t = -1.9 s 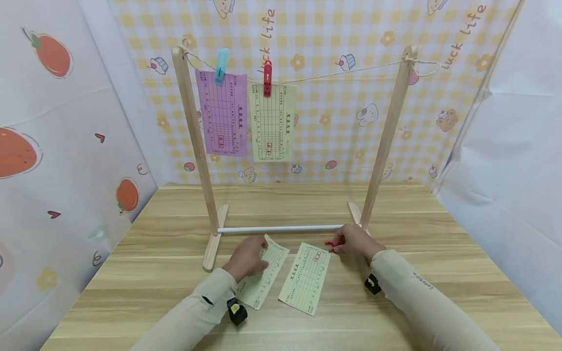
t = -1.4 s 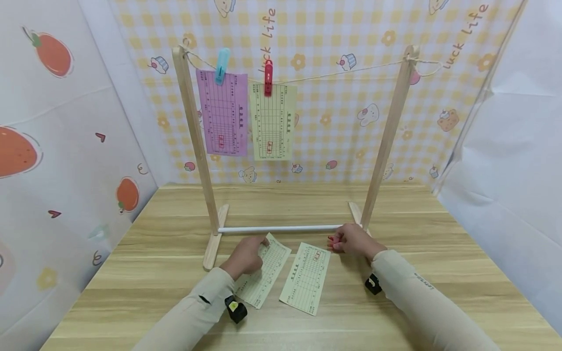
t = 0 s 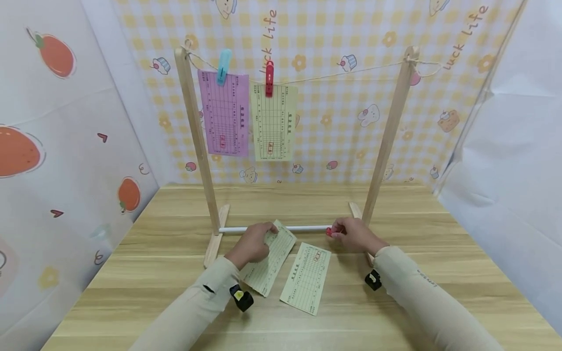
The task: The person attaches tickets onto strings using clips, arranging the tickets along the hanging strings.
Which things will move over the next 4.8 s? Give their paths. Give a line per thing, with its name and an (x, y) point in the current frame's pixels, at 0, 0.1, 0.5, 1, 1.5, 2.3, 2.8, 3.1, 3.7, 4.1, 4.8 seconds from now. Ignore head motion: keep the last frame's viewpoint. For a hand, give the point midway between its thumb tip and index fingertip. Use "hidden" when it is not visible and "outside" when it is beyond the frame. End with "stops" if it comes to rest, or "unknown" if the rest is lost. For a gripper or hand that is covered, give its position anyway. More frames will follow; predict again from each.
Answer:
pale yellow paper ticket: (270, 260) (271, 259) (273, 255) (275, 248) (279, 242) (284, 236) (284, 232) (285, 230) (288, 222) (290, 218) (292, 209)
red plastic clip: (331, 232) (331, 231) (330, 228) (330, 224) (329, 219) (328, 212) (327, 209) (327, 208) (327, 203) stops
left hand: (265, 242) (266, 241) (268, 237) (271, 230) (274, 224) (279, 218) (280, 215) (280, 213) (281, 207) (284, 203) (286, 195)
right hand: (330, 237) (330, 236) (329, 233) (329, 229) (328, 225) (327, 219) (326, 216) (326, 214) (326, 211) (326, 208) (327, 203)

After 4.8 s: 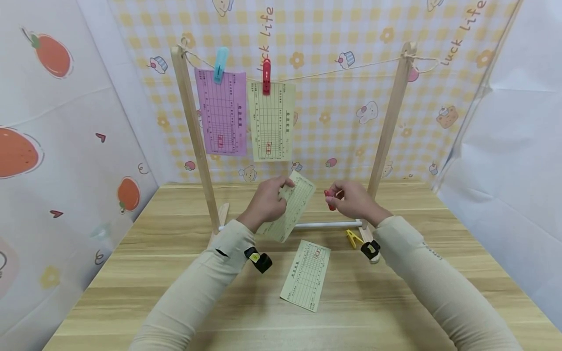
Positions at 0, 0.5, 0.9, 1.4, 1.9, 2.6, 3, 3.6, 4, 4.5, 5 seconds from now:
pale yellow paper ticket: (291, 208) (293, 201) (296, 197) (297, 192) (300, 187) (301, 181) (304, 175) (306, 167) (307, 161) (310, 154) (311, 149)
red plastic clip: (330, 200) (329, 196) (329, 193) (330, 189) (332, 186) (332, 180) (333, 175) (332, 171) (332, 166) (333, 158) (333, 152)
left hand: (284, 194) (287, 190) (289, 185) (289, 181) (291, 176) (293, 169) (295, 163) (297, 156) (298, 150) (300, 142) (301, 135)
right hand: (326, 201) (326, 198) (325, 194) (325, 190) (327, 186) (328, 179) (329, 176) (329, 170) (329, 164) (327, 151) (327, 143)

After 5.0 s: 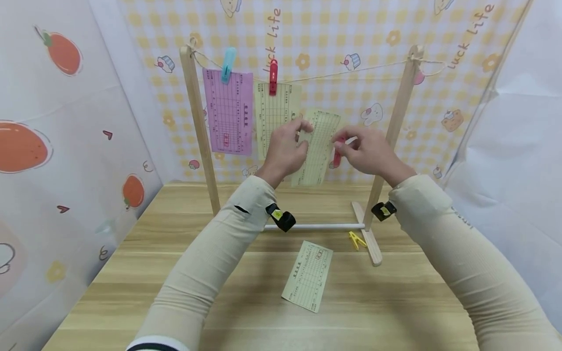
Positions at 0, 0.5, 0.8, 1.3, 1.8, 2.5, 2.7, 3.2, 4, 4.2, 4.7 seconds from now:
pale yellow paper ticket: (316, 149) (317, 143) (320, 137) (325, 130) (326, 126) stops
red plastic clip: (338, 153) (340, 148) (341, 140) (341, 131) (339, 114) (340, 92) (339, 82) (334, 70) (332, 62) (329, 62) (324, 71)
left hand: (306, 135) (306, 129) (308, 123) (312, 116) (313, 111) stops
right hand: (332, 144) (335, 138) (335, 131) (335, 120) (337, 97) (337, 77) (338, 70) (334, 59) (331, 42) (327, 43) (319, 54)

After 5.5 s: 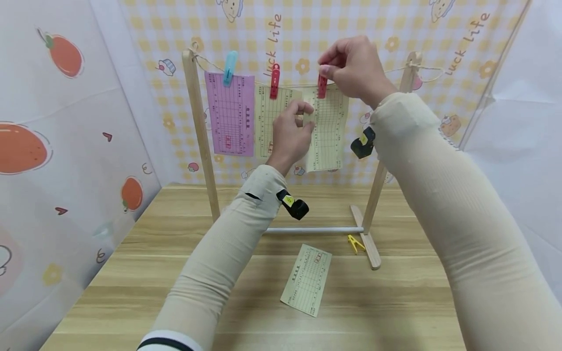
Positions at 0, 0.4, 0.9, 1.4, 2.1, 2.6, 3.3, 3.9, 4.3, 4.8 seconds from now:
left hand: (311, 115) (311, 115) (311, 116) (312, 117) (311, 119) (312, 122) (299, 122) (298, 152) (300, 168) (298, 183)
right hand: (317, 67) (317, 68) (316, 68) (318, 68) (330, 64) (349, 68) (365, 97) (367, 131) (365, 146) (357, 171)

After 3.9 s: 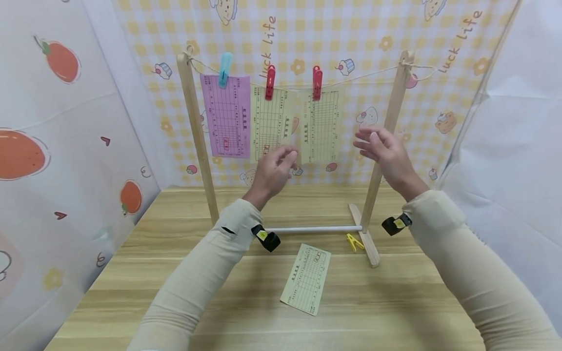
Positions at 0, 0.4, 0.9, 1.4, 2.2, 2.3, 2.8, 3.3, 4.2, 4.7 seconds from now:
left hand: (294, 152) (296, 167) (295, 183) (299, 204) (303, 226) (303, 228) (303, 230) (306, 240) (306, 251) (305, 256)
right hand: (362, 130) (360, 145) (353, 169) (352, 192) (350, 222) (350, 224) (346, 224) (345, 231) (346, 240) (344, 242)

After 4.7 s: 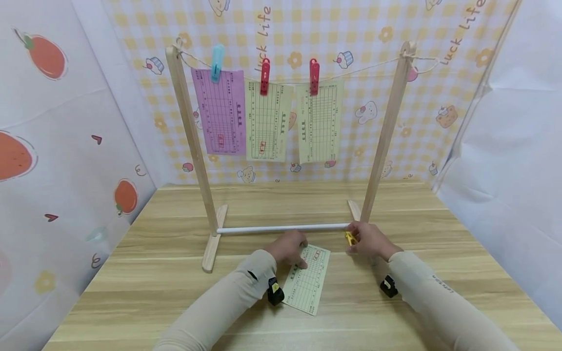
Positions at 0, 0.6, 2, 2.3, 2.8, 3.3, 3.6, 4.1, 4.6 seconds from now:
pale yellow paper ticket: (306, 279) (305, 279) (306, 274) (305, 271) (304, 262) (306, 256) (311, 251) (312, 242) (316, 235)
yellow plastic clip: (350, 239) (349, 240) (346, 239) (346, 238) (348, 235) (350, 232) (349, 230) (350, 226) (351, 224)
left hand: (304, 259) (307, 257) (306, 256) (306, 253) (306, 243) (308, 237) (307, 232) (309, 224) (311, 219)
right hand: (345, 243) (341, 244) (343, 242) (346, 240) (348, 237) (351, 234) (350, 231) (351, 227) (352, 224)

